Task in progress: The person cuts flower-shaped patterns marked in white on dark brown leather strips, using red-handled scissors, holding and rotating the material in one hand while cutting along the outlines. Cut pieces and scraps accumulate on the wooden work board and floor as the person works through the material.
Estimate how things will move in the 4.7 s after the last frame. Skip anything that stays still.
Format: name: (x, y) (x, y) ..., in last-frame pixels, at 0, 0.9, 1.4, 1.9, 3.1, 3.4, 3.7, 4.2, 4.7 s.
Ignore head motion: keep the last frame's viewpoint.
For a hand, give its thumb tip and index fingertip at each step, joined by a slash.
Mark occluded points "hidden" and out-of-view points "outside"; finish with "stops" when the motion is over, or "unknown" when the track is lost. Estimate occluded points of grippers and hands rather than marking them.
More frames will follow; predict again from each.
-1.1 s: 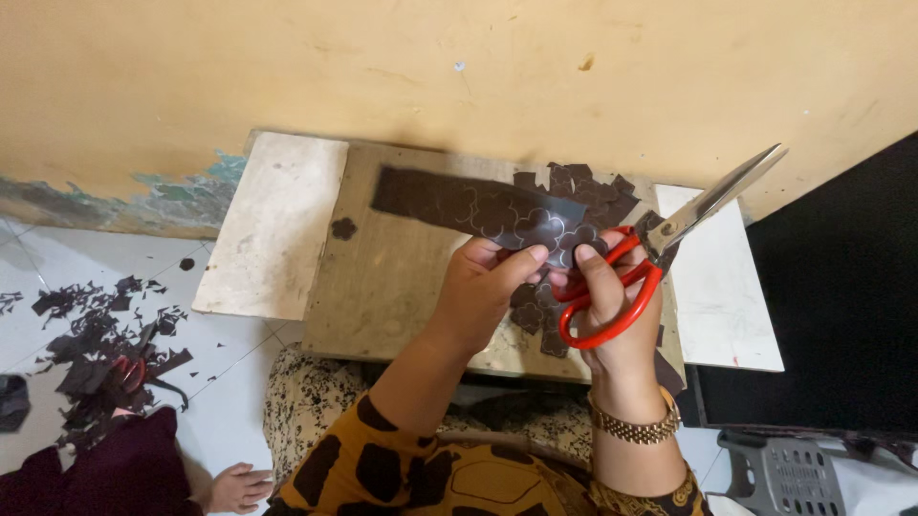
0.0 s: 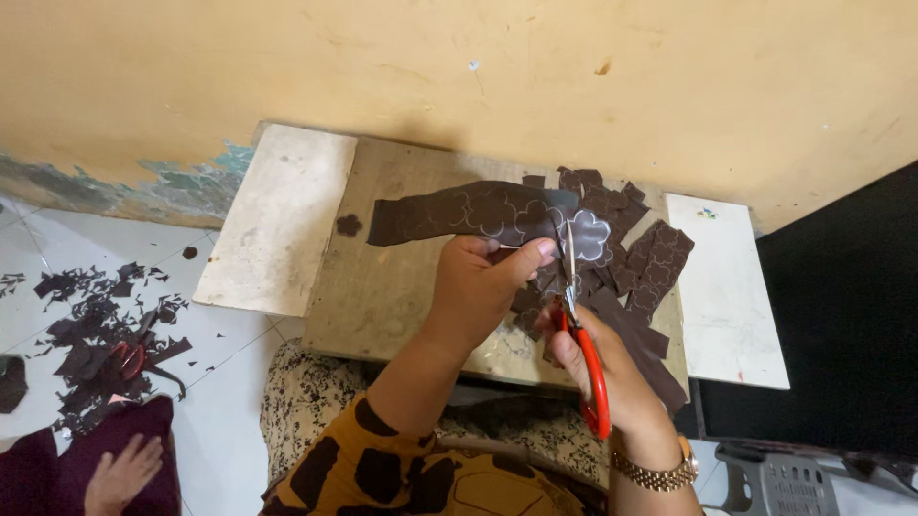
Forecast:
left hand: (544, 249)/(547, 244) (537, 264)/(544, 245) (540, 260)/(543, 238) (532, 251)/(526, 226) (536, 250)/(523, 226) (537, 251)/(529, 227) (535, 250)/(527, 225) (540, 250)/(531, 226) (529, 249)/(522, 225)
right hand: (557, 338)/(540, 328) (564, 350)/(537, 343) (568, 344)/(548, 354) (557, 332)/(542, 351) (533, 321)/(542, 326) (545, 322)/(532, 336) (548, 322)/(532, 340) (551, 317)/(531, 339) (543, 326)/(542, 350)

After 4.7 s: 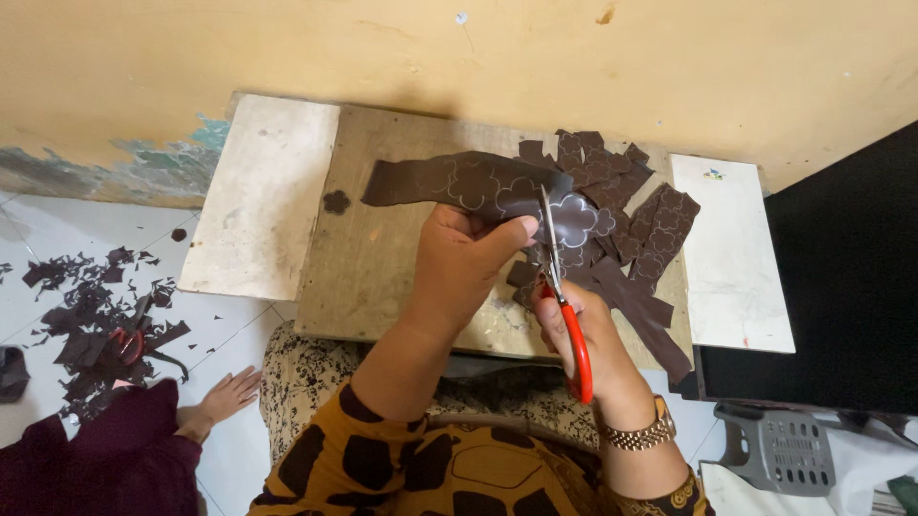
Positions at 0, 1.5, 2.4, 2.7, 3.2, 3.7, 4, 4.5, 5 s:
brown leather strip with flower outlines: (483, 185) (487, 190) (482, 190) (485, 194) (482, 196) (516, 221) (513, 235) (522, 247) (523, 241)
left hand: (527, 223)/(520, 198) (527, 222)/(525, 203) (530, 233)/(531, 217) (534, 231)/(533, 214) (532, 231)/(534, 218) (530, 250)/(497, 223) (526, 258)/(525, 249) (531, 262)/(528, 275) (533, 255)/(534, 261)
right hand: (544, 302)/(544, 325) (548, 299)/(544, 328) (550, 306)/(533, 322) (552, 301)/(537, 323) (550, 296)/(542, 325) (557, 321)/(565, 346) (550, 321)/(559, 338) (561, 331)/(546, 347) (566, 320)/(551, 343)

